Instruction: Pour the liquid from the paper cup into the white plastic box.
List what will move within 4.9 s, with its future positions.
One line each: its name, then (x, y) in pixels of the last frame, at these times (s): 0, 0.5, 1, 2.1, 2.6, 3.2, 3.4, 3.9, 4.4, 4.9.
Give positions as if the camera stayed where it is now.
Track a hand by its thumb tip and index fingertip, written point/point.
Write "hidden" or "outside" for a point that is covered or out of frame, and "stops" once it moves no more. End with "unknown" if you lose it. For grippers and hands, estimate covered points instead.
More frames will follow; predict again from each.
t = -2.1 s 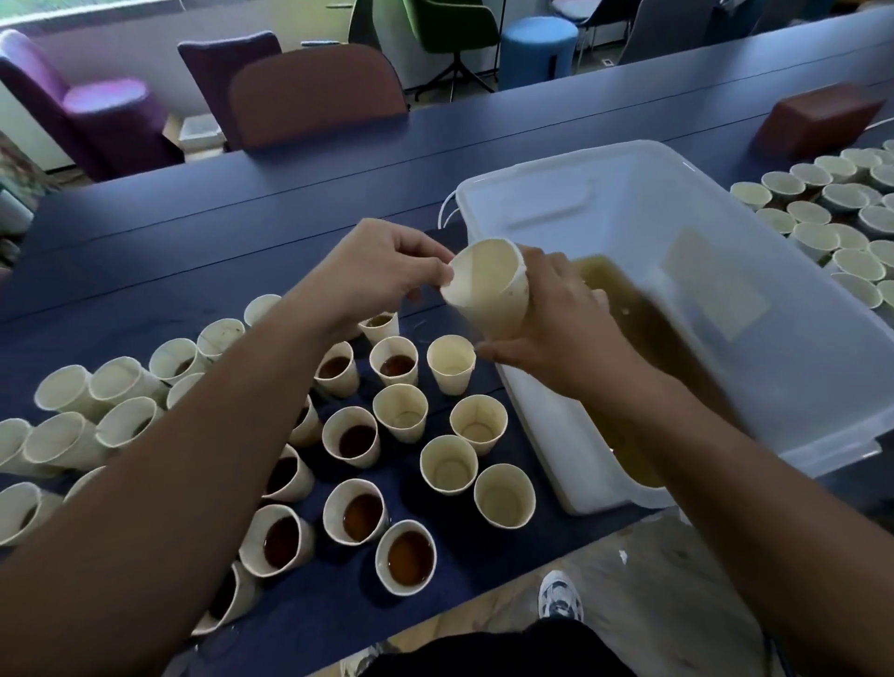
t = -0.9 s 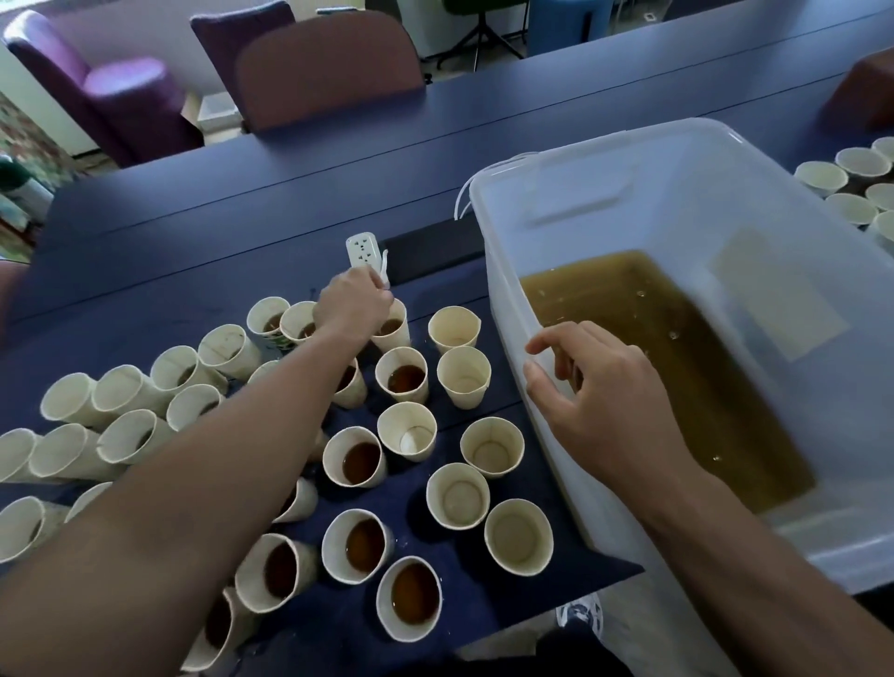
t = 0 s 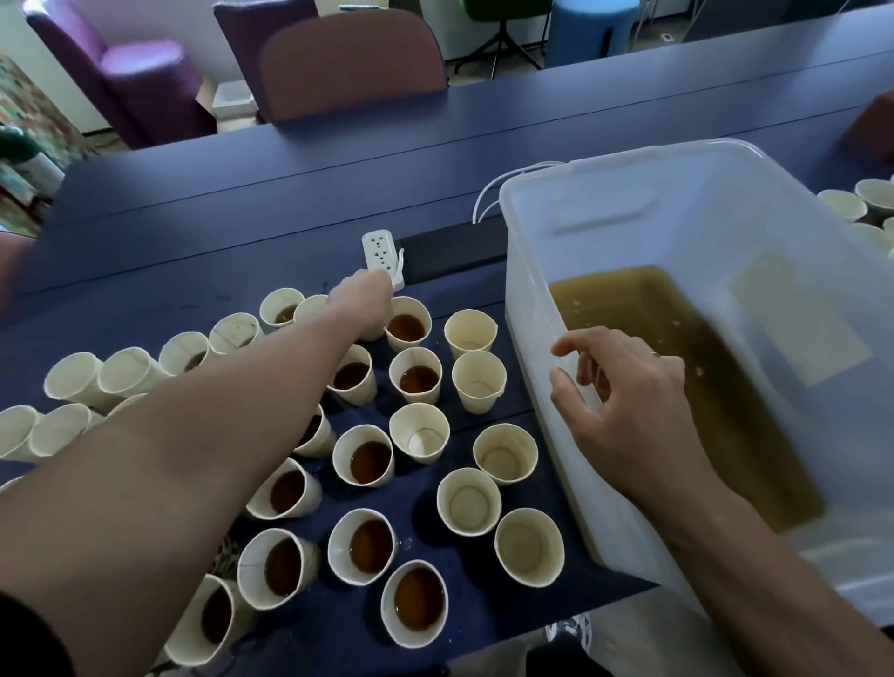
white paper cup: (407, 322) (416, 271) (523, 272) (696, 345) (678, 346) (660, 313) (597, 286) (420, 295) (405, 310) (410, 336)
left hand: (380, 304)/(380, 304) (384, 236)/(381, 255) (478, 214)/(472, 253) (595, 384)/(556, 298) (596, 387)/(552, 298) (554, 296)/(538, 306) (542, 229)/(531, 259) (374, 261)/(384, 275) (378, 303)/(364, 308) (405, 355)/(389, 361)
right hand: (553, 370)/(554, 353) (544, 365)/(545, 345) (445, 345)/(529, 248) (694, 394)/(716, 326) (707, 365)/(702, 317) (648, 360)/(674, 295) (568, 342)/(615, 271) (496, 364)/(517, 302) (494, 351)/(506, 326) (500, 349)/(512, 326)

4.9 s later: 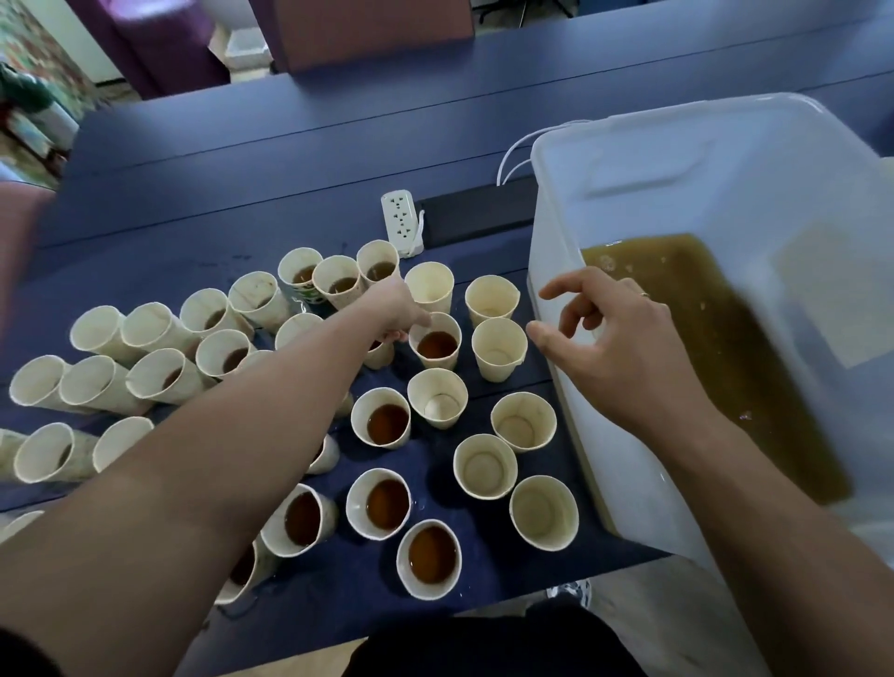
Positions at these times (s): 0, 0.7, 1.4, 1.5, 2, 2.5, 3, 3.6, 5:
paper cup with orange dots: (436, 341) (429, 293) (630, 247) (662, 251) (747, 315) (736, 303) (708, 326) (644, 287) (428, 345)
left hand: (425, 320)/(409, 325) (401, 265)/(389, 286) (557, 181)/(528, 241) (573, 174)/(563, 230) (634, 365)/(601, 276) (629, 366)/(594, 280) (631, 370)/(593, 283) (597, 249)/(599, 265) (361, 257)/(360, 237)
right hand: (531, 314)/(545, 290) (520, 331)/(528, 290) (541, 309)/(626, 215) (581, 313)/(663, 216) (729, 364)/(772, 297) (758, 310)/(779, 266) (759, 336)/(752, 297) (609, 342)/(665, 252) (538, 331)/(543, 293)

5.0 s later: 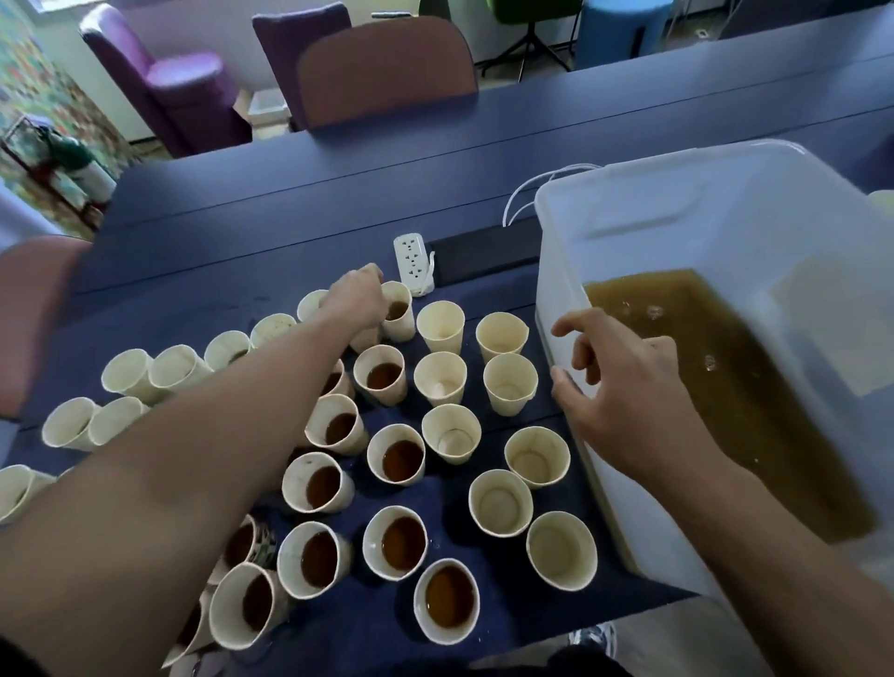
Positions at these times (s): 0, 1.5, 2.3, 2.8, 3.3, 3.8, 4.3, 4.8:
white paper cup: (395, 310) (427, 276) (732, 337) (733, 377) (731, 356) (702, 365) (636, 305) (433, 307)
left hand: (378, 297)/(377, 279) (394, 226)/(398, 246) (638, 279)/(627, 285) (644, 396)/(602, 318) (640, 399)/(598, 319) (645, 398)/(601, 321) (605, 274)/(600, 287) (389, 290)/(400, 296)
right hand: (549, 368)/(552, 331) (495, 390)/(517, 305) (675, 393)/(716, 301) (733, 428)/(748, 362) (744, 388)/(754, 318) (717, 403)/(731, 352) (598, 353)/(663, 263) (527, 362)/(529, 302)

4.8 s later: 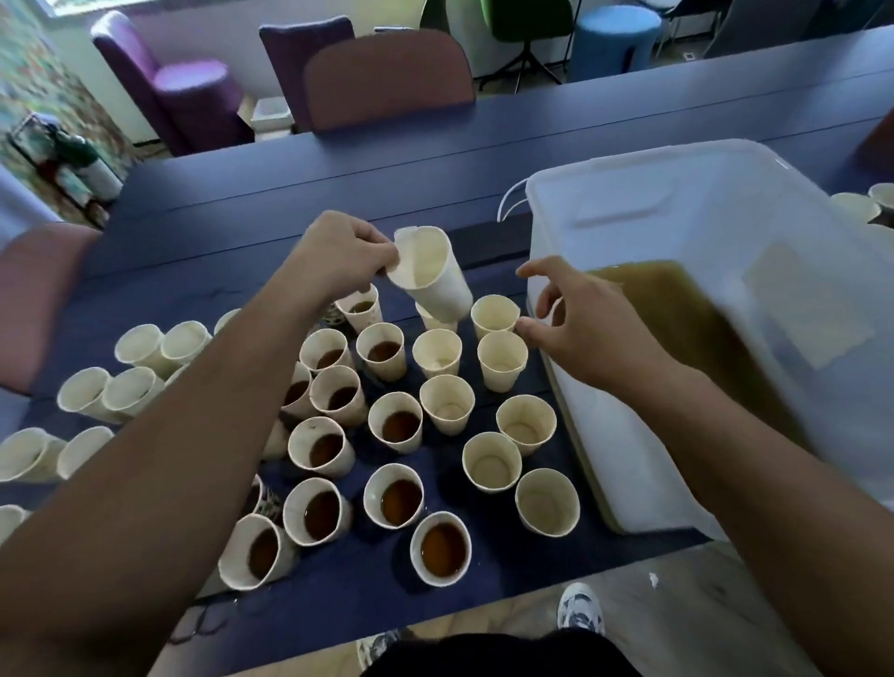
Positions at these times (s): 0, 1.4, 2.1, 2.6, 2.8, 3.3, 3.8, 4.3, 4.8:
white paper cup: (430, 272) (397, 320) stops
paper cup with orange dots: (381, 350) (379, 352) (441, 297) (583, 268) (625, 263) (683, 294) (676, 250) (660, 253) (494, 272)
left hand: (390, 258)/(400, 264) (342, 345)/(348, 348) (398, 264)/(395, 291) (527, 230)/(513, 277) (543, 226)/(544, 251) (610, 346)/(582, 278) (612, 347)/(581, 279) (593, 294)/(576, 292) (443, 268)/(459, 281)
right hand: (513, 322)/(516, 268) (512, 326)/(510, 296) (465, 356)/(482, 273) (525, 317)/(587, 243) (577, 310)/(633, 234) (676, 332)/(705, 272) (702, 265)/(702, 206) (649, 284)/(690, 230) (512, 340)/(528, 238)

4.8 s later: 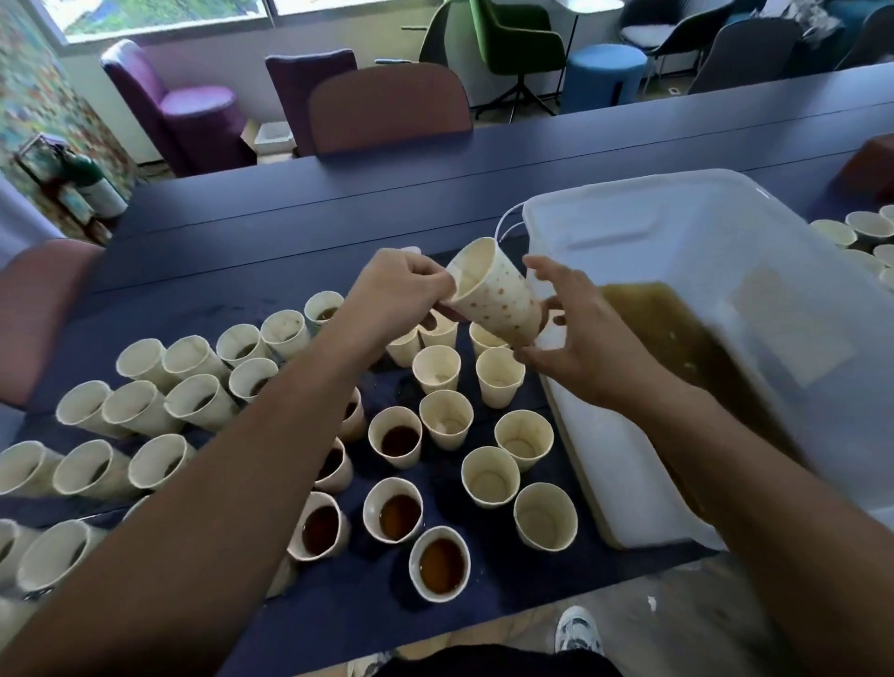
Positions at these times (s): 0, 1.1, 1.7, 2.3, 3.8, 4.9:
paper cup with orange dots: (492, 290) (379, 380) stops
white paper cup: (397, 436) (392, 439) (387, 388) (562, 262) (688, 291) (604, 276)
left hand: (444, 287)/(459, 298) (384, 418)/(371, 428) (352, 364)/(354, 386) (506, 237)/(494, 272) (601, 350)/(570, 294) (540, 249)/(550, 275)
right hand: (510, 355)/(525, 259) (509, 346)/(507, 301) (492, 375)/(486, 338) (505, 315)/(564, 233) (696, 315)/(709, 258) (582, 321)/(623, 254)

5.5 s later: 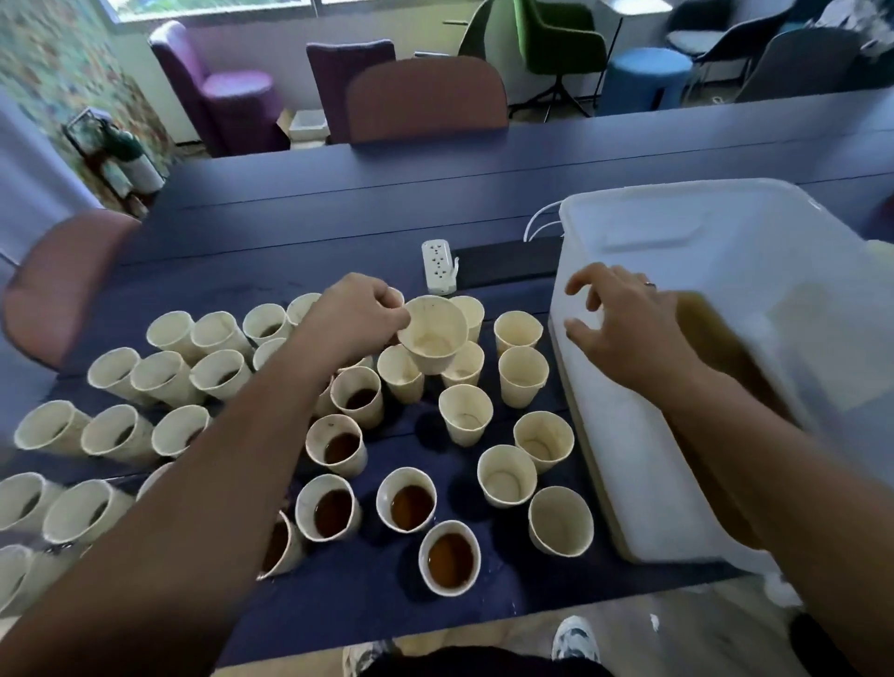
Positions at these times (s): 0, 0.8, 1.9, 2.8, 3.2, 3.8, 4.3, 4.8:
white paper cup: (433, 332) (404, 413) hidden hidden hidden hidden hidden hidden
white paper cup: (407, 500) (407, 500) (424, 437) (719, 274) (766, 308) (770, 306) (742, 317) (661, 288)
left hand: (401, 317)/(403, 324) (372, 404)/(371, 413) (394, 413)/(382, 430) (645, 237)/(631, 283) (648, 376)/(624, 309) (643, 379)/(614, 314) (642, 378)/(615, 313) (628, 267)/(617, 272)
right hand: (563, 313)/(570, 287) (561, 324)/(569, 296) (554, 331)/(555, 312) (672, 319)/(731, 251) (758, 355)/(797, 295) (817, 331)/(815, 277) (767, 342)/(780, 285) (640, 333)/(681, 266)

